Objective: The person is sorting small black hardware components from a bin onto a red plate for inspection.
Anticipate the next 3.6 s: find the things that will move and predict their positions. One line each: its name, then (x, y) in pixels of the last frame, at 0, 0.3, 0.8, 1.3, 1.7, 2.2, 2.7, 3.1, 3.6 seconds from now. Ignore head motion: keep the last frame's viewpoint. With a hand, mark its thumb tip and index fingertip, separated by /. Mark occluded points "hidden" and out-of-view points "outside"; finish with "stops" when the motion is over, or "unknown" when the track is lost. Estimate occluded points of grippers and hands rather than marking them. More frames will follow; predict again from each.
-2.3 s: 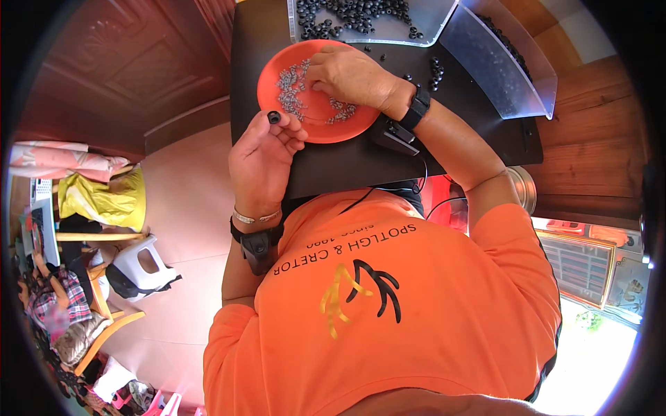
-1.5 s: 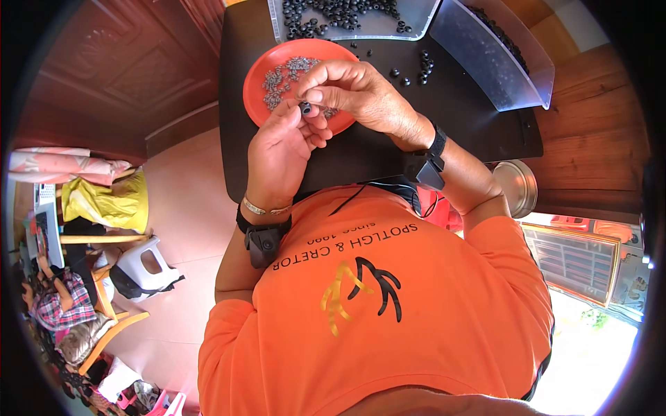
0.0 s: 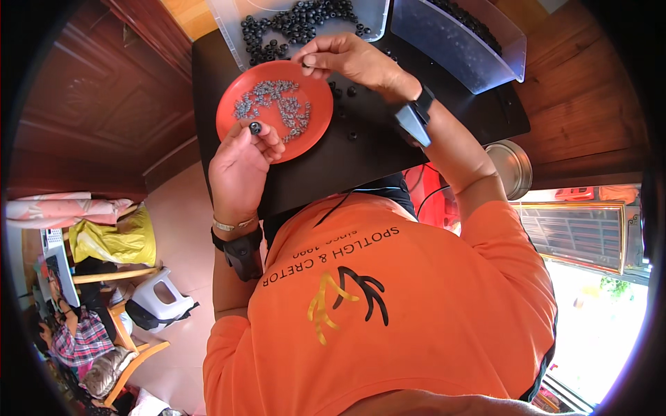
black round cap: (255, 128) (266, 123) (269, 116) (274, 116) (273, 117) (275, 118) (271, 121) (270, 124) (272, 117)
small black insert: (305, 64) (289, 81) (279, 95) hidden hidden hidden (270, 114) hidden hidden
left hand: (242, 129)/(258, 130) (251, 125)/(270, 126) (252, 121)/(273, 111) (260, 119)/(276, 113) (261, 119)/(274, 116) (261, 116)/(277, 116) (255, 122)/(270, 109) (258, 124)/(275, 113) (259, 120)/(280, 114)
right hand: (307, 61)/(298, 65) (293, 71)/(282, 80) (281, 85)/(272, 93) (277, 102)/(271, 106) (279, 100)/(277, 100) (277, 112)/(277, 106) (276, 136)/(274, 108) (276, 135)/(273, 112) (282, 120)/(283, 101)

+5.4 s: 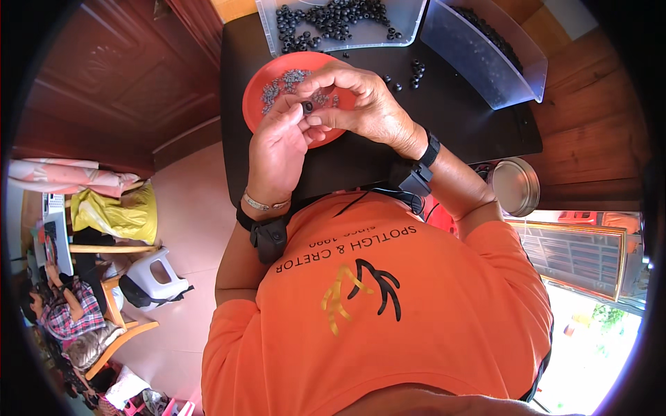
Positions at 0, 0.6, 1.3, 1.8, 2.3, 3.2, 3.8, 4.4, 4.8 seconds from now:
black round cap: (307, 106) (303, 110) (249, 118) (251, 124) (252, 126) (251, 126) (281, 110) (277, 112) (275, 114)
left hand: (292, 104)/(307, 99) (290, 110)/(307, 102) (241, 122)/(256, 117) (241, 128)/(256, 123) (242, 130)/(258, 126) (242, 130)/(256, 125) (267, 113)/(285, 107) (281, 113)/(299, 104) (265, 116)/(281, 114)
right hand: (315, 121)/(304, 94) (310, 121)/(300, 106) (319, 83)/(313, 76) (315, 84)/(307, 80) (316, 80)/(311, 76) (306, 125)/(302, 121) (289, 98)/(280, 96) (303, 120)/(293, 109) (346, 60)/(344, 53)

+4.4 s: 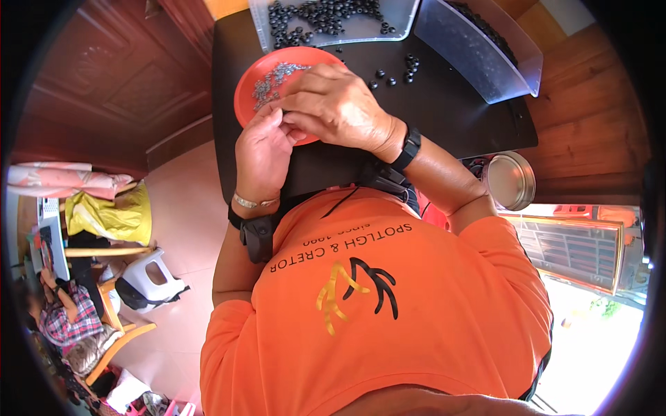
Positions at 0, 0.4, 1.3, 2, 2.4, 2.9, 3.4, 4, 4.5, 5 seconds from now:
black round cap: (269, 108) (267, 110) (273, 108) (297, 106) stops
small black insert: hidden hidden hidden hidden hidden hidden hidden (307, 83) (303, 90) (299, 98)
left hand: (273, 109)/(291, 99) (257, 112)/(273, 110) (263, 111)/(279, 109) (282, 103)/(303, 99) (278, 102)/(299, 95) (281, 105)/(301, 99) (284, 107)/(302, 103) (281, 107)/(298, 106) (285, 104)/(303, 100) (284, 103)/(295, 100)
right hand: (295, 115)/(285, 104) (339, 54)/(336, 47) (329, 52)/(329, 48) (296, 98)/(292, 96) (303, 112)/(290, 98) (306, 110)/(299, 96) (306, 112)/(295, 101) (313, 85)/(302, 80) (305, 108)/(296, 96) (302, 116)/(298, 93)

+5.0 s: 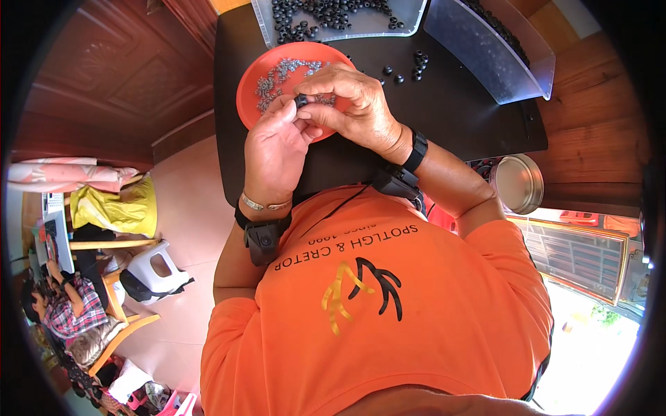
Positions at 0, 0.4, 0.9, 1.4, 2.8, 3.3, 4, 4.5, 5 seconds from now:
black round cap: (301, 102) (301, 100) (300, 101) (303, 102) (306, 99) (340, 52) hidden hidden hidden
black round cap: (387, 71) (387, 71) (387, 71) (387, 71) (387, 71) hidden hidden (332, 78) (301, 98)
left hand: (286, 101)/(298, 98) (286, 100)/(299, 96) (285, 100)/(297, 98) (288, 101)/(301, 102) (291, 99)/(299, 99) (278, 101)/(298, 94) (259, 104)/(275, 104) (286, 95)/(308, 92) (285, 97)/(300, 90)
right hand: (305, 114)/(301, 91) (305, 112)/(306, 90) (306, 108)/(305, 89) (313, 97)/(309, 91) (310, 109)/(308, 92) (351, 59)/(356, 44) (393, 48)/(394, 40) (338, 90)/(332, 75) (311, 110)/(301, 91)

